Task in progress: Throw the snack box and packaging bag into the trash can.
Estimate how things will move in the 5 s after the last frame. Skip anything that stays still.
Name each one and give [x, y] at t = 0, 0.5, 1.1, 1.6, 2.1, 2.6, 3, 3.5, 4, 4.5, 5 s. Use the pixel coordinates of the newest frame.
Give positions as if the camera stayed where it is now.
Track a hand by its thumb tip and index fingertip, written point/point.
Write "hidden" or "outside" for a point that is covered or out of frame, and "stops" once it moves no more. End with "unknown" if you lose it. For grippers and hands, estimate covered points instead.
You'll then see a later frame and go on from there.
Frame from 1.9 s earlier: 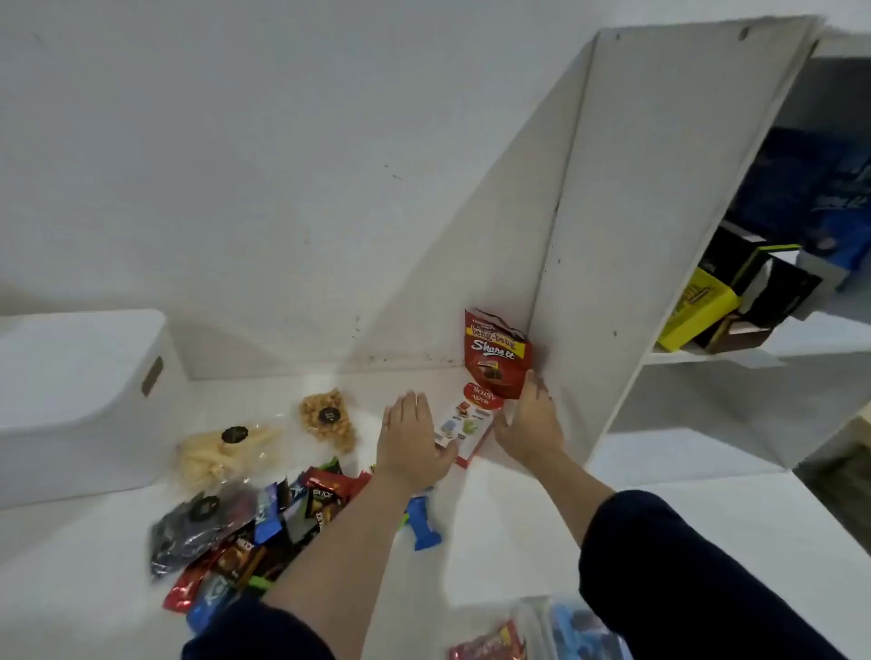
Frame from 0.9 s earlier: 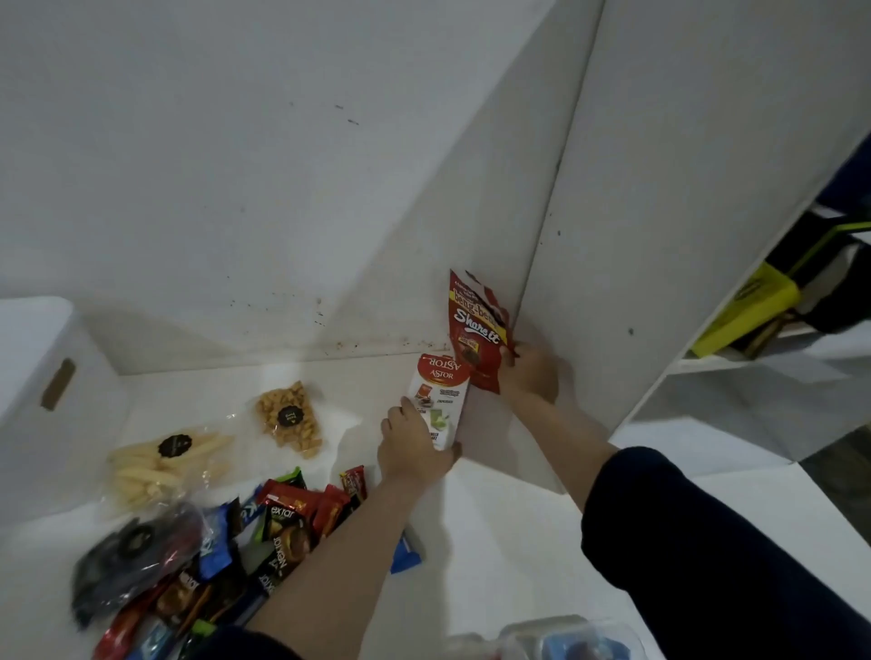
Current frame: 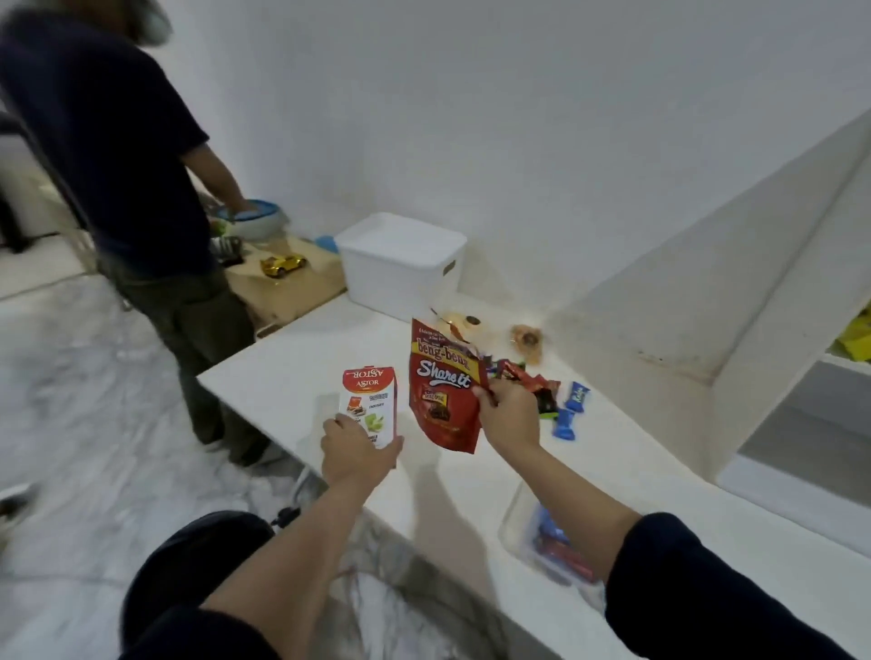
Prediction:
red snack pouch: [445, 385] [198, 453] [133, 519] [164, 531] [159, 551] hidden hidden hidden hidden hidden hidden
white and red Astor snack box: [367, 406] [99, 507] [74, 569] [149, 568] hidden hidden hidden hidden hidden hidden hidden
bunch of yellow, black and brown snack boxes: [857, 336] [857, 336] [857, 336] [857, 336] [857, 336] [857, 336] [857, 336] [857, 336] [857, 336] [857, 336] outside
left hand: [401, 435]/[347, 423] [155, 519]/[85, 541] [125, 567]/[69, 604] [162, 557]/[128, 593] [157, 558]/[133, 588] [285, 458]/[267, 446] [542, 506]/[518, 462] outside outside outside outside
right hand: [477, 387]/[477, 398] [233, 437]/[236, 445] [160, 503]/[167, 507] [184, 527]/[197, 520] [191, 512]/[208, 505] [318, 449]/[340, 438] [628, 528]/[652, 514] outside outside outside outside

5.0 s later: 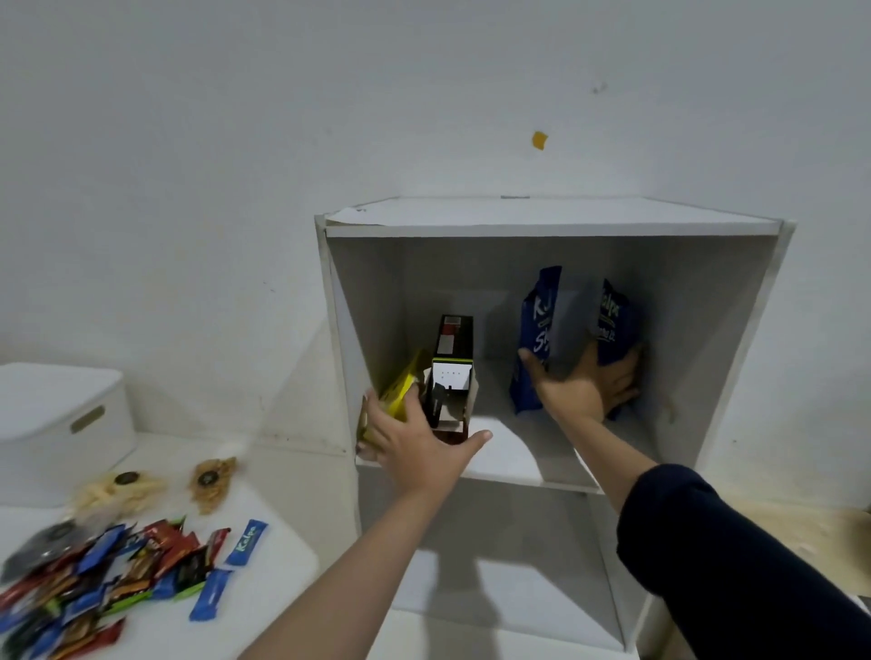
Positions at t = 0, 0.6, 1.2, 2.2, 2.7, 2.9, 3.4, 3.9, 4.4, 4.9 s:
bunch of yellow, black and brown snack boxes: [435, 384] [438, 380] [449, 398] [279, 626] outside hidden hidden outside outside outside
blue Kalpa snack pouches: [574, 343] [556, 338] [549, 394] [465, 614] outside hidden hidden outside outside outside
left hand: [488, 431]/[415, 390] [469, 423]/[426, 394] [479, 456]/[426, 397] outside/[218, 659] unknown
right hand: [521, 353]/[589, 333] [550, 356]/[562, 356] [587, 395]/[600, 349] [540, 609]/[543, 572] outside outside outside outside outside outside

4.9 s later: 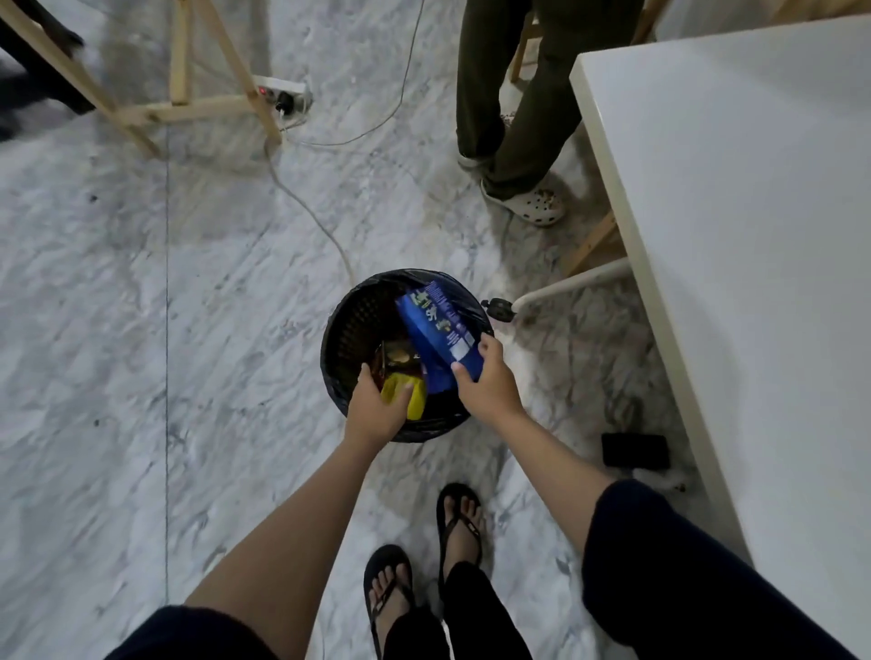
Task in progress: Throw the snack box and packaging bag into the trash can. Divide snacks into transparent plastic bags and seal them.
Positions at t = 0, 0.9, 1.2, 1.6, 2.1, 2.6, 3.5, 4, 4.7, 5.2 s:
bunch of yellow, black and brown snack boxes: [400, 377] [423, 466] [423, 466] hidden hidden hidden hidden hidden hidden hidden
blue Kalpa snack pouches: [440, 333] [410, 421] [410, 421] hidden hidden hidden hidden hidden hidden hidden
left hand: [411, 380]/[360, 363] [612, 600]/[530, 479] outside outside outside outside unknown
right hand: [456, 361]/[483, 331] [668, 622]/[702, 539] outside outside outside outside unknown

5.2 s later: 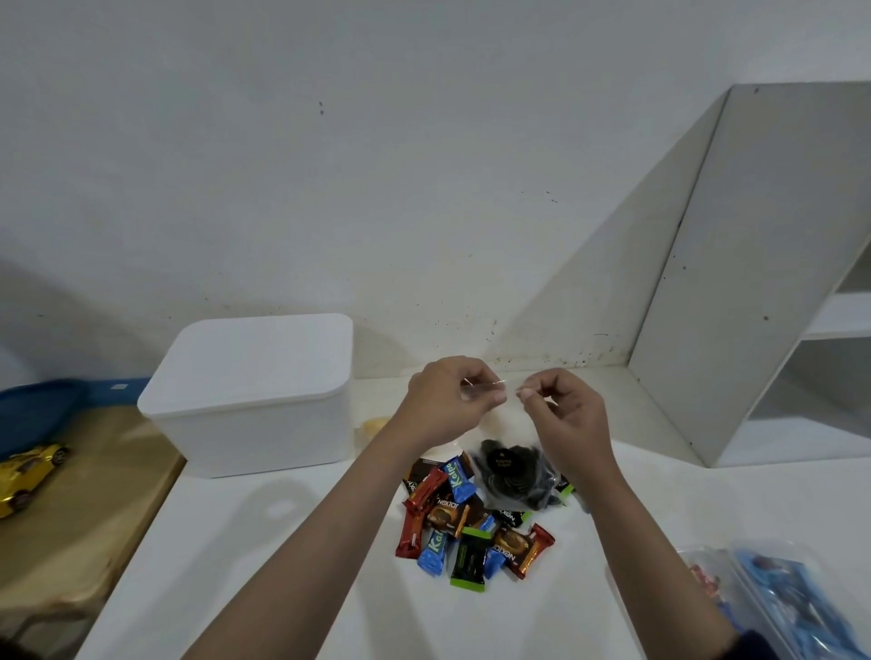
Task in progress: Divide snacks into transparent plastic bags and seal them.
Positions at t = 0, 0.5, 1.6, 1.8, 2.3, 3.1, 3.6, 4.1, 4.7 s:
clear bag of dark snacks: [512, 460] [498, 456] [498, 459] [496, 460] [491, 458] [493, 458] [500, 450] [479, 450] [480, 461]
left hand: [510, 390]/[505, 390] [498, 385]/[492, 391] [501, 393]/[499, 393] [500, 390]/[498, 395] [497, 386]/[490, 393] [495, 394]/[489, 398] [496, 387]/[485, 392] [475, 389]/[466, 392] [483, 406]/[486, 369]
right hand: [524, 392]/[520, 394] [513, 390]/[505, 393] [507, 389]/[506, 391] [504, 389]/[505, 390] [506, 381]/[499, 385] [491, 395]/[493, 394] [494, 384]/[496, 388] [489, 387]/[491, 389] [495, 392]/[494, 395]

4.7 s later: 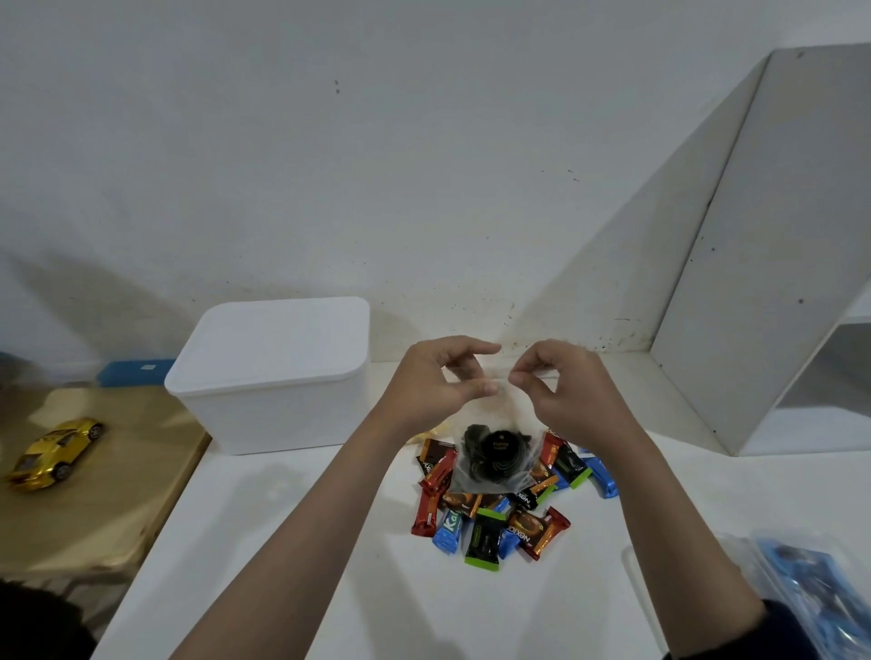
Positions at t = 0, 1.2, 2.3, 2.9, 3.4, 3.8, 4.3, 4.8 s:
clear bag of dark snacks: [495, 442] [493, 430] [488, 445] [484, 441] [468, 418] [462, 440] stops
left hand: [499, 387]/[502, 350] [475, 371]/[474, 368] [478, 367]/[480, 371] [481, 370]/[481, 376] [461, 364]/[461, 358] [462, 383]/[463, 382] [469, 392]/[482, 372] [479, 396]/[476, 371]
right hand: [511, 373]/[510, 376] [515, 378]/[513, 380] [497, 373]/[494, 375] [497, 378]/[499, 382] [517, 387]/[517, 393] [498, 399]/[495, 401] [498, 407]/[501, 410] [504, 389]/[498, 392]

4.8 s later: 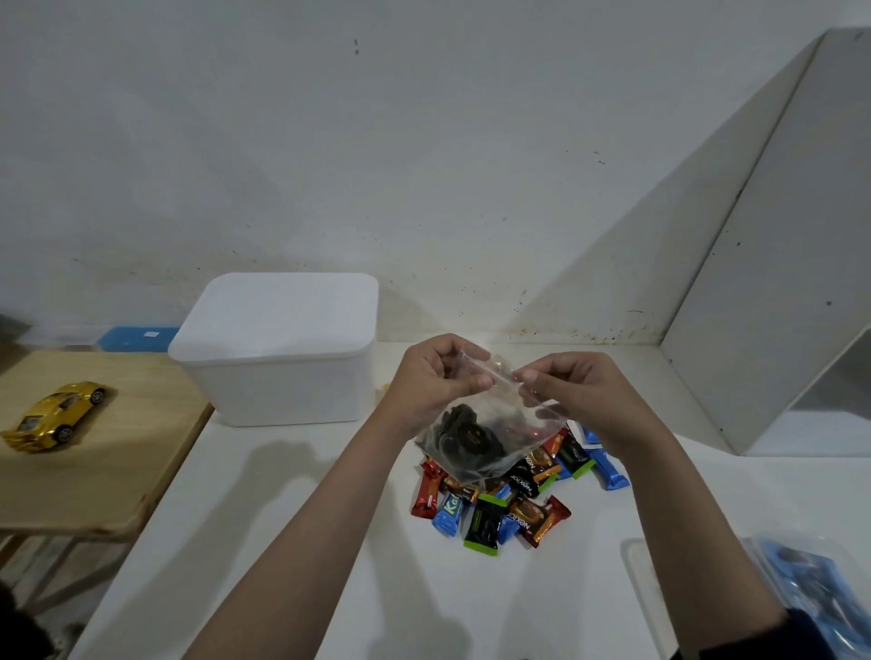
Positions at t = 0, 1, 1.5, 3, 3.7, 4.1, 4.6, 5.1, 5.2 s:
clear bag of dark snacks: [479, 426] [488, 433] [482, 427] [339, 466] [342, 451] [342, 474] stops
clear bag of yellow stick snacks: [386, 393] [386, 393] [386, 393] [417, 384] [410, 376] [433, 356] [458, 423] [481, 406] [483, 407]
left hand: [492, 383]/[491, 357] [498, 390]/[498, 392] [482, 402]/[485, 401] [333, 473]/[309, 475] [336, 462]/[321, 452] [368, 413]/[355, 405] [433, 367]/[437, 370] [451, 360]/[459, 344] [451, 358]/[460, 350]
right hand: [520, 377]/[512, 380] [508, 400]/[509, 400] [501, 404]/[501, 406] [437, 403]/[453, 398] [463, 378]/[467, 382] [483, 339]/[478, 341] [512, 374]/[504, 376] [535, 369]/[531, 360] [541, 370]/[539, 368]

